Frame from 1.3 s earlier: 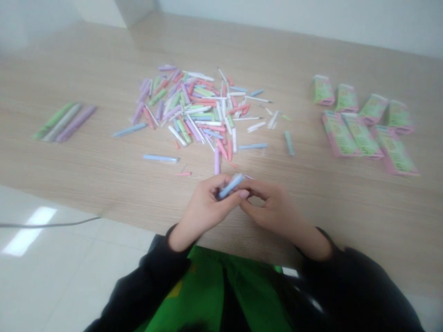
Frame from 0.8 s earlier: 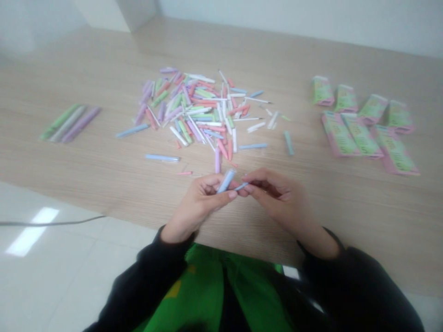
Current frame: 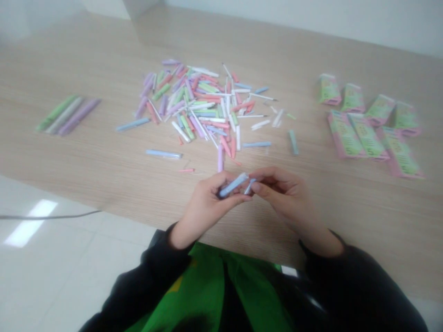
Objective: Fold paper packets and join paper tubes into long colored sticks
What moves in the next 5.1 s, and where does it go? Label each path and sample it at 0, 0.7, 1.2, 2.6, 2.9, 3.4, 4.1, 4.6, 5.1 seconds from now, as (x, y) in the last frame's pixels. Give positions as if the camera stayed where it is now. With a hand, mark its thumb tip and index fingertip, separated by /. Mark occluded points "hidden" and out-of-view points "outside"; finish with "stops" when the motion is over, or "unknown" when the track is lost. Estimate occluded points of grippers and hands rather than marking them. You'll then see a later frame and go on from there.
blue pen barrel: (233, 185) (248, 189) (238, 203) (236, 194) (234, 182) (254, 182) (250, 177) (251, 171) (232, 176)
small blue pen plunger: (249, 187) (267, 176) (258, 180) (300, 160) (271, 174) (283, 168) hidden hidden (249, 185)
left hand: (254, 197)/(242, 192) (248, 190)/(255, 206) (246, 189)/(253, 205) (240, 182)/(245, 195) (235, 171)/(234, 178) (249, 191)/(256, 179) (249, 185)/(257, 183) (249, 180)/(256, 178) (248, 178)/(243, 183)
right hand: (249, 186)/(248, 180) (268, 180)/(269, 170) (258, 180)/(258, 174) (297, 157)/(300, 154) (273, 170)/(280, 161) (284, 167)/(292, 161) (274, 172)/(274, 161) (279, 167)/(268, 157) (250, 185)/(242, 182)

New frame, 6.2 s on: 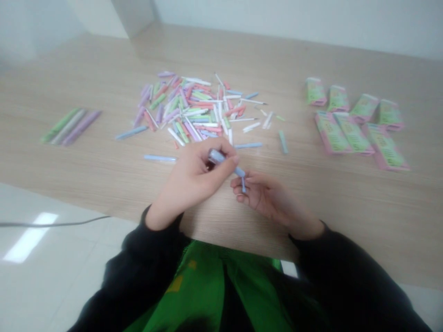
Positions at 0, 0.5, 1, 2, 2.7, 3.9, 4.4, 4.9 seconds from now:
blue pen barrel: (226, 163) (237, 173) (140, 122) (133, 139) (124, 143) stops
small blue pen plunger: (244, 184) (245, 191) hidden hidden (253, 159) stops
white pen barrel: (176, 136) (176, 136) (176, 136) (176, 136) (176, 136) (176, 136) (176, 136) (186, 134)
left hand: (240, 159)/(236, 167) (245, 173)/(244, 178) (141, 131)/(144, 120) (138, 152)/(132, 139) (93, 129)/(67, 114) (106, 108)/(81, 89) (173, 136)/(181, 136) (178, 135)/(185, 133)
right hand: (243, 178)/(240, 175) (240, 177)/(236, 178) (261, 172)/(256, 164) (254, 164)/(239, 154) (257, 164)/(250, 158) (260, 161)/(253, 156) (262, 162)/(252, 158) (268, 159)/(258, 154)

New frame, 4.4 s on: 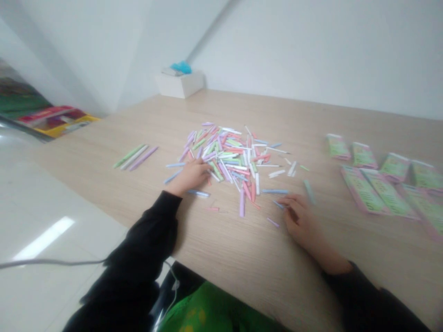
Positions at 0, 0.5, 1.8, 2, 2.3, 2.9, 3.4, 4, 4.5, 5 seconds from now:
white pen barrel: (214, 176) (220, 174) (217, 163) (206, 151) (191, 145) (183, 169) (194, 177) (202, 171) (183, 171) (169, 195)
small white pen plunger: hidden hidden hidden (200, 185) (200, 185) (200, 185) (199, 185) (199, 202) (199, 221) (197, 223)
left hand: (206, 173)/(212, 173) (210, 172)/(216, 172) (214, 167)/(220, 167) (211, 160)/(211, 160) (202, 153)/(202, 154) (189, 174)/(189, 175) (194, 183)/(194, 188) (209, 179)/(207, 185) (191, 174)/(187, 184) (187, 195)/(186, 204)
right hand: (287, 209)/(277, 204) (294, 207)/(283, 201) (275, 176)/(272, 179) (277, 174)/(274, 176) (276, 177)/(274, 178) (212, 183)/(211, 187) (204, 184)/(206, 191) (213, 178)/(212, 185) (202, 205)/(196, 205) (198, 221)/(195, 229)

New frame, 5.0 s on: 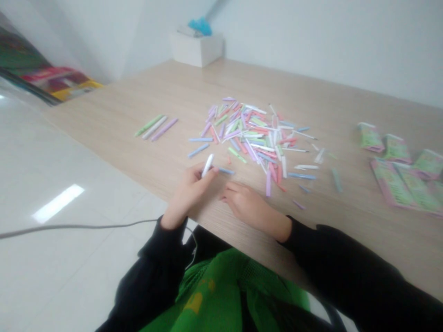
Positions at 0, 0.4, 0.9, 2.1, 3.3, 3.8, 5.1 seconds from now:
white pen barrel: (207, 166) (251, 189) (260, 198) (284, 200) (283, 183) (267, 179) (259, 177)
small white pen plunger: (223, 198) (260, 203) hidden (305, 198) hidden hidden hidden
left hand: (218, 169)/(216, 179) (258, 193)/(254, 202) (265, 205)/(259, 211) (283, 204)/(277, 202) (286, 187)/(291, 185) (268, 184)/(275, 184) (263, 180)/(262, 182)
right hand: (223, 196)/(220, 204) (262, 200)/(261, 203) (261, 208)/(254, 209) (308, 200)/(304, 201) (319, 200)/(310, 190) (312, 187)/(300, 182) (305, 149)/(297, 151)

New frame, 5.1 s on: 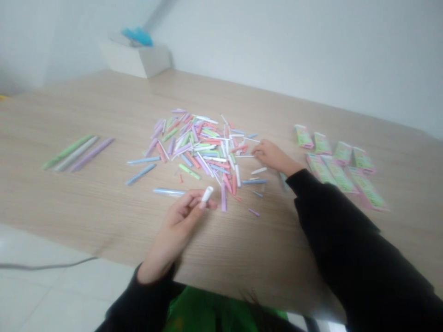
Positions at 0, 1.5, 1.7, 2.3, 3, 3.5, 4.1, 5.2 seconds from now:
white pen barrel: (206, 196) (218, 204) (220, 205) (222, 207) (224, 208) (204, 209) (210, 205) (225, 211)
white ink refill: (245, 156) (230, 192) (229, 198) (231, 199) (233, 200) (212, 192) (218, 190) (231, 205)
left hand: (210, 199)/(212, 200) (218, 209)/(222, 208) (220, 210)/(224, 210) (224, 207)/(220, 223) (226, 211)/(220, 231) (209, 205)/(204, 223) (211, 206)/(204, 229) (226, 214)/(217, 234)
right hand: (256, 154)/(251, 156) (245, 182)/(251, 193) (244, 185)/(249, 198) (221, 208)/(226, 216) (271, 185)/(262, 185) (288, 162)/(280, 159) (256, 156)/(254, 160) (240, 194)/(232, 203)

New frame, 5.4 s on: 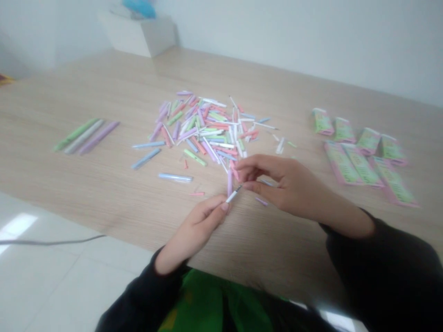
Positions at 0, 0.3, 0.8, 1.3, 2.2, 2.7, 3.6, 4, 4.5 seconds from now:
white pen barrel: (230, 198) (231, 201) (228, 200) (233, 201) (235, 204) (229, 213) (233, 216) (240, 216) (245, 219)
white tapered pen front section: (273, 163) (273, 163) (272, 163) (283, 162) (272, 176) (248, 191) (256, 196) (260, 196) (272, 181)
left hand: (230, 202)/(221, 222) (231, 205)/(220, 224) (229, 202)/(217, 222) (233, 205)/(223, 225) (235, 208)/(223, 226) (236, 218)/(243, 216) (242, 220)/(237, 231) (249, 219)/(243, 232) (264, 207)/(269, 217)
right hand: (244, 185)/(233, 173) (302, 154)/(297, 154) (277, 162)/(271, 163) (277, 170)/(276, 172) (256, 182)/(259, 181) (237, 205)/(238, 206) (242, 209)/(240, 211) (250, 209)/(246, 212) (266, 195)/(261, 200)

